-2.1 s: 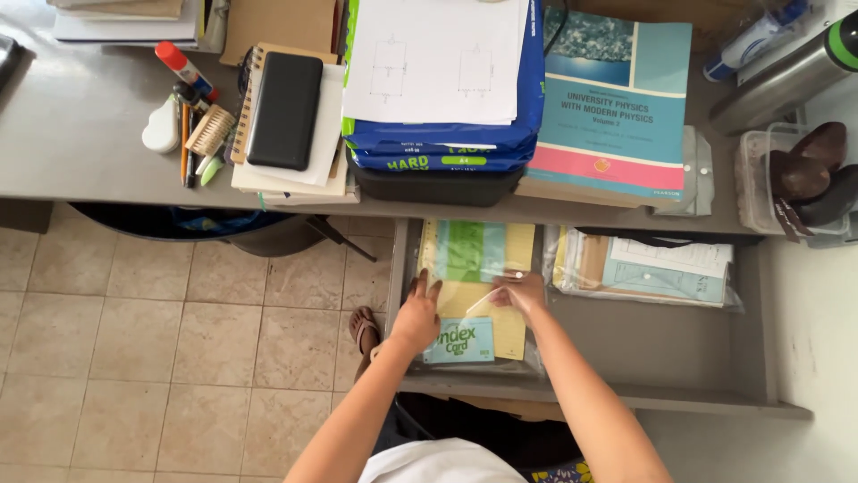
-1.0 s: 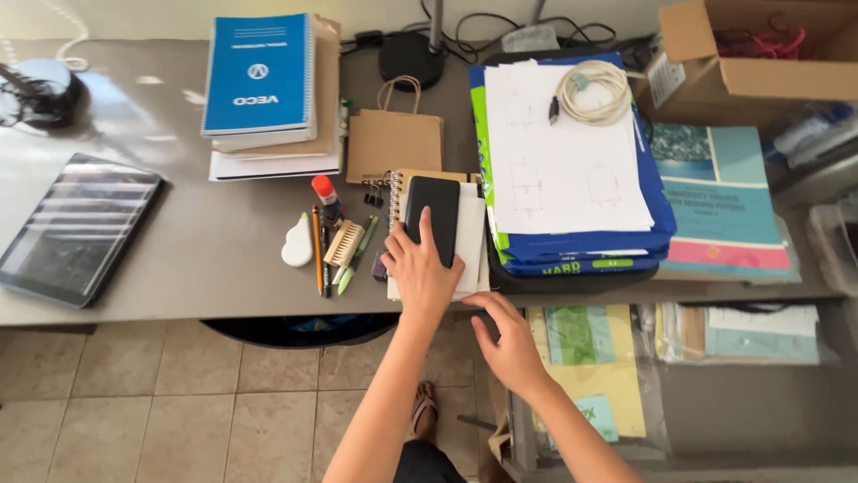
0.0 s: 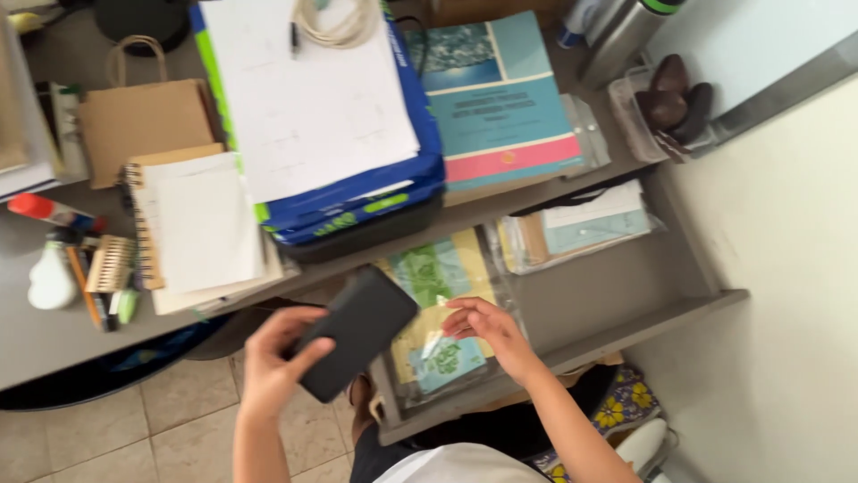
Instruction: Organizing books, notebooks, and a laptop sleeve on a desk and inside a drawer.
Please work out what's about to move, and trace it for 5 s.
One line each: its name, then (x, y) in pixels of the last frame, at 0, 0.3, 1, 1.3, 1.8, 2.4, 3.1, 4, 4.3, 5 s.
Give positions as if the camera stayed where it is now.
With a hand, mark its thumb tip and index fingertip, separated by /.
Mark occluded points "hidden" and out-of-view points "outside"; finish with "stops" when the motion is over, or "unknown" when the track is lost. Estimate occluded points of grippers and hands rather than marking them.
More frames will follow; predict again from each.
black power bank: (354, 333) (502, 309) (545, 282) (490, 337) (463, 357) (460, 364) stops
clear plastic envelope with stationery: (442, 311) (442, 311) (457, 299) (460, 298) (465, 306) (458, 307) (455, 327) stops
blank white paper sheet: (204, 225) (204, 225) (204, 225) (204, 225) (204, 225) (204, 225) (204, 225) (155, 242) (172, 249) (337, 246)
left hand: (331, 342)/(320, 314) (480, 309)/(477, 281) (512, 319)/(512, 322) (515, 317)/(516, 321) (494, 305)/(503, 291) (428, 334)/(431, 306) (366, 319)/(369, 321) (138, 279)/(169, 282) (141, 291)/(170, 284) (240, 311)/(198, 266)
right hand: (470, 315)/(449, 306) (526, 304)/(528, 286) (551, 282)/(564, 254) (507, 309)/(496, 294) (501, 345)/(478, 322) (497, 335)/(483, 329) (481, 285)/(501, 285) (269, 287)/(264, 275) (227, 263)/(229, 250) (365, 256)/(365, 255)

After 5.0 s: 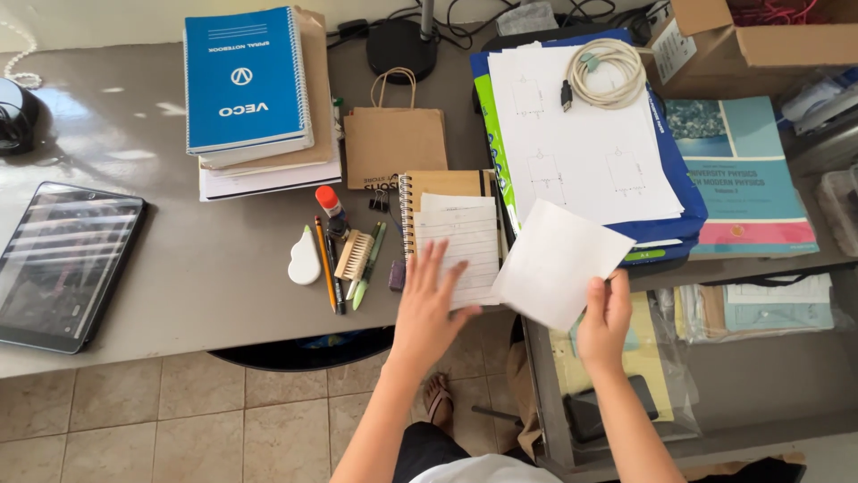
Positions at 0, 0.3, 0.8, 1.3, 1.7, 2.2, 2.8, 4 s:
blank white paper sheet: (562, 264) (538, 285) (520, 284) (484, 217) (496, 224) (524, 272) (459, 260) (472, 227)
lined handwritten paper sheets: (459, 250) (461, 251) (428, 230) (440, 205) (498, 222) (520, 273) (446, 283) hidden
wooden spiral notebook with bear drawing: (446, 188) (446, 188) (446, 188) (446, 188) (446, 188) (447, 227) (346, 241) (423, 257)
left hand: (481, 303)/(463, 258) (457, 312)/(470, 266) (400, 270)/(406, 260) (406, 250)/(402, 227) (457, 251)/(437, 228) (445, 262)/(394, 201) (318, 257)/(297, 240) (408, 294)/(384, 282)
right hand: (596, 279)/(588, 277) (578, 284)/(572, 282) (547, 294)/(543, 290) (495, 219)/(505, 197) (514, 233)/(527, 216) (547, 275)/(569, 249) (487, 261)/(501, 213) (507, 264)/(514, 266)

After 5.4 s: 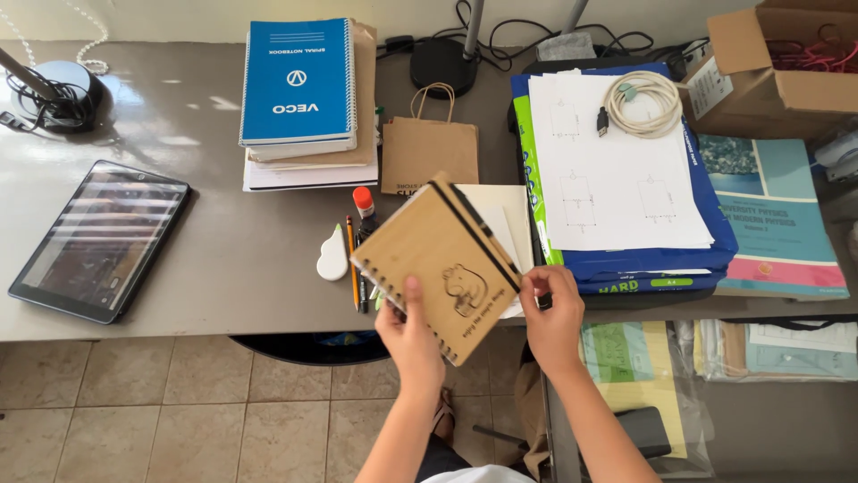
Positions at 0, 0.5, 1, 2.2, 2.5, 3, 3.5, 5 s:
blank white paper sheet: (499, 228) (499, 228) (499, 228) (499, 228) (499, 228) (499, 228) (471, 260) (476, 294)
lined handwritten paper sheets: hidden hidden hidden hidden hidden hidden (469, 266) (459, 308)
wooden spiral notebook with bear drawing: (438, 268) (437, 267) (429, 265) (427, 289) (447, 292) (442, 309) (363, 323) (402, 307)
left hand: (409, 281)/(421, 277) (414, 282)/(423, 272) (408, 286)/(418, 277) (381, 274)/(382, 255) (402, 258)/(351, 216) (358, 253)/(378, 254) (331, 267)/(343, 273) (345, 256)/(360, 264)
right hand: (524, 281)/(528, 278) (511, 279)/(514, 274) (495, 272)/(505, 269) (501, 260)/(488, 251) (506, 270)/(477, 266) (498, 285)/(481, 277) (462, 329)/(458, 265) (500, 337)/(467, 310)

